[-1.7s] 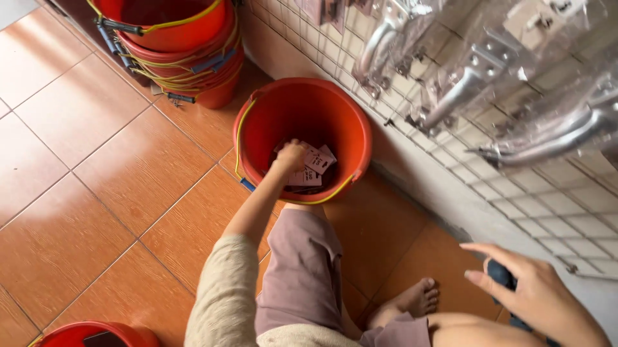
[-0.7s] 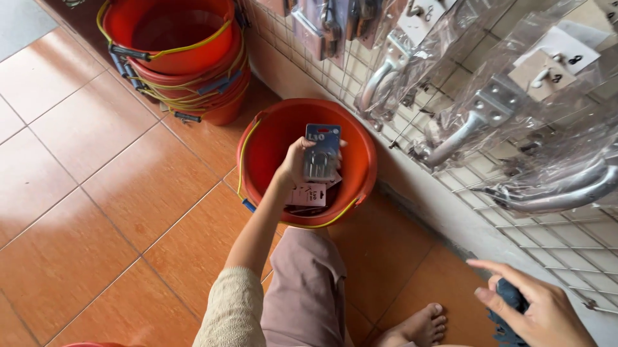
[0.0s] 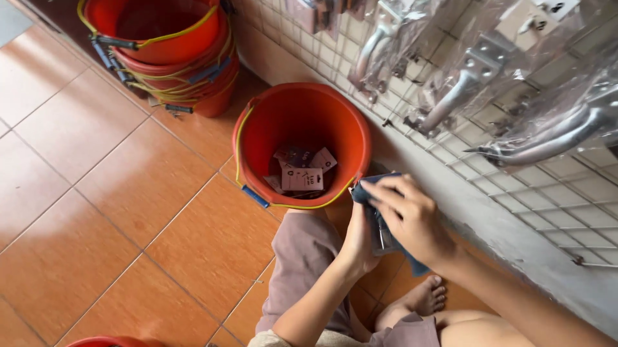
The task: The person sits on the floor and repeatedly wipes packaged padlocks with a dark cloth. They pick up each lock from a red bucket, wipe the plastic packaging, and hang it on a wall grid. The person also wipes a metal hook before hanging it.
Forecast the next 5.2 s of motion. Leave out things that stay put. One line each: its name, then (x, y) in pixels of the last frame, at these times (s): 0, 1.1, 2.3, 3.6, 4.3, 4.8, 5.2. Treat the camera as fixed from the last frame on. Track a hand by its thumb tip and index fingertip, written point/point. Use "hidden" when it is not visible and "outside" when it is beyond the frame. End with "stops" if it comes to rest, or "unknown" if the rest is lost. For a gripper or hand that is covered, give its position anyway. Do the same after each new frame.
blue L30 padlock package: (382, 220) (384, 217) (357, 191) (360, 204) (380, 215) (380, 215) (378, 205)
dark cloth: (394, 224) (417, 216) (384, 261) (409, 188) (401, 184) (408, 185) (408, 228)
left hand: (342, 185)/(393, 188) (348, 188)/(388, 197) (318, 177)/(360, 156) (322, 166)/(379, 173) (345, 181)/(393, 190) (341, 176)/(396, 186) (347, 173)/(348, 174)
right hand: (372, 197)/(362, 187) (411, 180)/(389, 171) (380, 251)/(359, 233) (422, 185)/(401, 186) (409, 172)/(393, 165) (416, 174)/(398, 168) (381, 191)/(379, 182)

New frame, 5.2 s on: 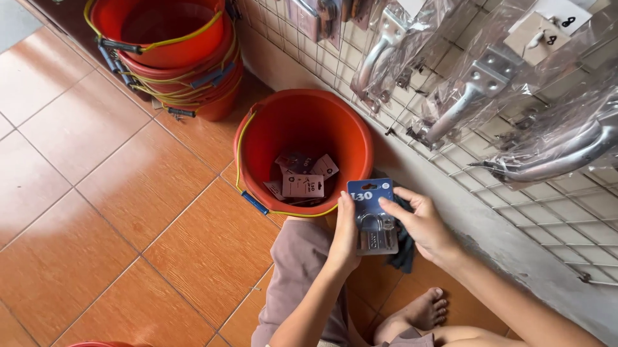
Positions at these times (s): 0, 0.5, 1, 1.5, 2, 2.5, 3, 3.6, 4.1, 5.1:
blue L30 padlock package: (373, 217) (344, 198) (357, 210) (362, 212) (358, 211) (364, 207) (366, 207) (368, 214) (365, 214) (356, 209)
dark cloth: (403, 241) (343, 232) (357, 213) (380, 202) (345, 205) (332, 233) (335, 225) (369, 181) (350, 199) (403, 206)
left hand: (342, 184)/(343, 184) (311, 193)/(360, 174) (328, 189)/(366, 197) (336, 189)/(368, 193) (332, 186)/(368, 192) (340, 196)/(361, 197) (351, 192)/(367, 196) (354, 199)/(370, 199) (351, 203)/(367, 202) (338, 191)/(367, 189)
right hand: (376, 202)/(374, 193) (358, 241)/(336, 229) (359, 210)/(345, 206) (381, 185)/(364, 177) (356, 225)/(340, 200) (336, 248)/(320, 238) (348, 237)/(331, 228) (382, 187)/(360, 176) (364, 208)/(341, 195) (408, 178)/(400, 159)

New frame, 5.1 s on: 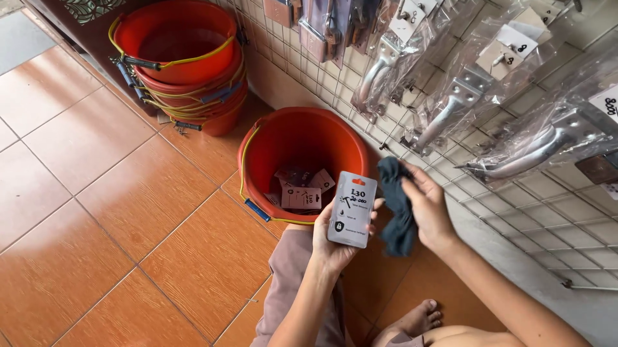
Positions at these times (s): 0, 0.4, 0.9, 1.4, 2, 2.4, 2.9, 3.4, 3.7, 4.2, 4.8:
blue L30 padlock package: (352, 209) (351, 215) (346, 211) (314, 204) (325, 206) (357, 219) (362, 221) (358, 217) (360, 210) (346, 211) (349, 208)
dark cloth: (396, 206) (366, 191) (356, 250) (364, 223) (383, 214) (386, 204) (394, 180) (403, 180) (389, 221) (373, 241) (352, 222)
left hand: (336, 193)/(363, 192) (347, 203)/(335, 191) (321, 197)/(352, 188) (281, 195)/(294, 173) (288, 193)/(305, 170) (323, 193)/(366, 187) (326, 191)/(367, 183) (324, 193)/(361, 183) (322, 187)/(365, 189) (319, 197)/(333, 180) (319, 197)/(344, 174)
right hand: (400, 181)/(393, 163) (363, 204)/(343, 198) (342, 223)/(324, 208) (372, 223)/(354, 214) (396, 215)/(377, 213) (387, 181)/(368, 175) (405, 179)/(390, 170) (411, 180)/(399, 172) (358, 214)/(342, 205) (347, 252)/(335, 232) (361, 233)/(341, 221)

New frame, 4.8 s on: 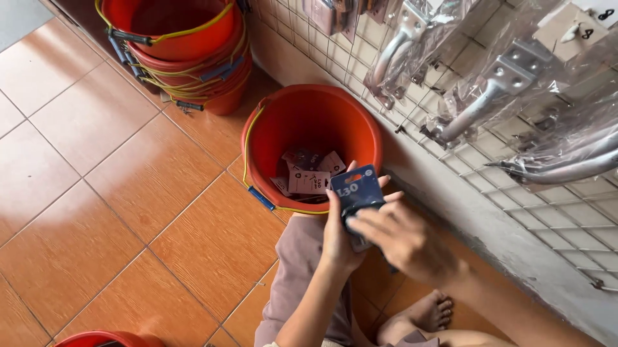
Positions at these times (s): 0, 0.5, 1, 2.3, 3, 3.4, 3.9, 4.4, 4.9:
blue L30 padlock package: (359, 202) (366, 215) (360, 216) (349, 204) (339, 196) (371, 189) (354, 138) (373, 155) (381, 165)
dark cloth: (362, 220) (369, 203) (370, 216) (390, 220) (357, 266) (387, 242) (462, 211) (448, 185) (444, 186)
left hand: (326, 190)/(355, 163) (325, 193)/(366, 188) (330, 185)/(363, 186) (313, 182)/(341, 161) (304, 185)/(324, 161) (343, 168)/(365, 150) (330, 121)/(357, 115) (343, 138)/(362, 126) (351, 144)/(366, 136)
right hand: (372, 231)/(351, 219) (374, 206)/(354, 206) (381, 206)/(365, 205) (398, 206)/(379, 196) (363, 261)/(348, 249) (398, 242)/(376, 232) (463, 202)/(444, 197) (453, 181)/(435, 166) (449, 170)/(429, 154)

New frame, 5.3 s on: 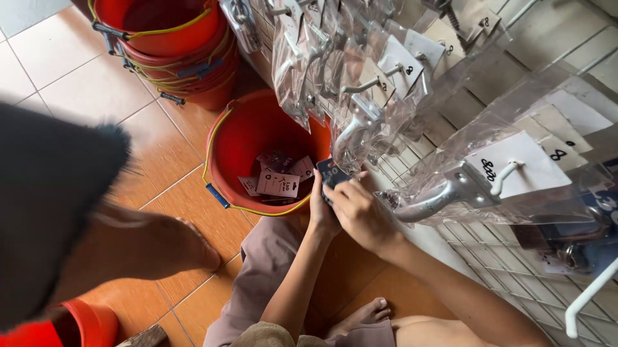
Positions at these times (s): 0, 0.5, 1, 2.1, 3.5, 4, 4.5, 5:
blue L30 padlock package: (335, 180) (335, 183) (313, 200) (301, 240) (300, 227) (292, 211) (261, 218) (298, 235)
dark cloth: (346, 191) (384, 245) (319, 239) (315, 244) (286, 247) (286, 215) (284, 290) (282, 248)
left hand: (319, 172)/(358, 172) (302, 158)/(329, 149) (279, 174)/(330, 169) (274, 203)/(318, 190) (262, 194)/(312, 183) (270, 193)/(303, 181) (223, 187)/(258, 166) (282, 209)/(313, 206)
right hand: (333, 195)/(322, 189) (367, 228)/(356, 231) (320, 236)/(309, 240) (318, 254)/(310, 247) (271, 251)/(264, 239) (269, 225)/(268, 216) (290, 277)/(282, 265) (282, 225)/(274, 210)

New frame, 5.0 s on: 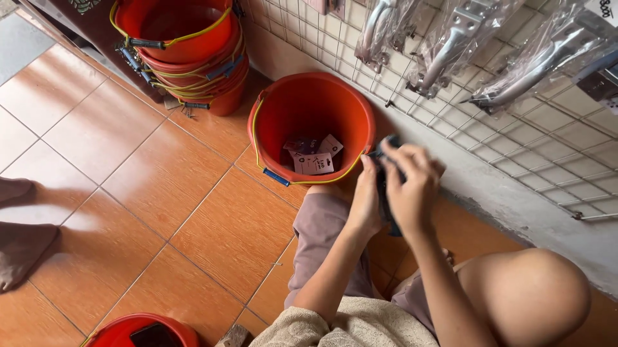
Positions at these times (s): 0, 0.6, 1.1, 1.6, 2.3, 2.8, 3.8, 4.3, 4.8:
blue L30 padlock package: (379, 181) (383, 181) (389, 186) (392, 171) (526, 166) (601, 140) outside outside outside
dark cloth: (391, 178) (410, 172) (407, 226) (407, 230) (481, 238) (586, 211) outside outside outside
left hand: (362, 159)/(383, 155) (360, 153)/(381, 156) (378, 145)/(400, 149) (379, 135)/(397, 142) (505, 214)/(502, 188) (547, 172)/(562, 150) outside outside outside
right hand: (384, 160)/(379, 144) (405, 145)/(396, 132) (406, 159)/(401, 200) (411, 182)/(403, 216) (472, 217)/(473, 211) (577, 182)/(598, 169) outside outside outside

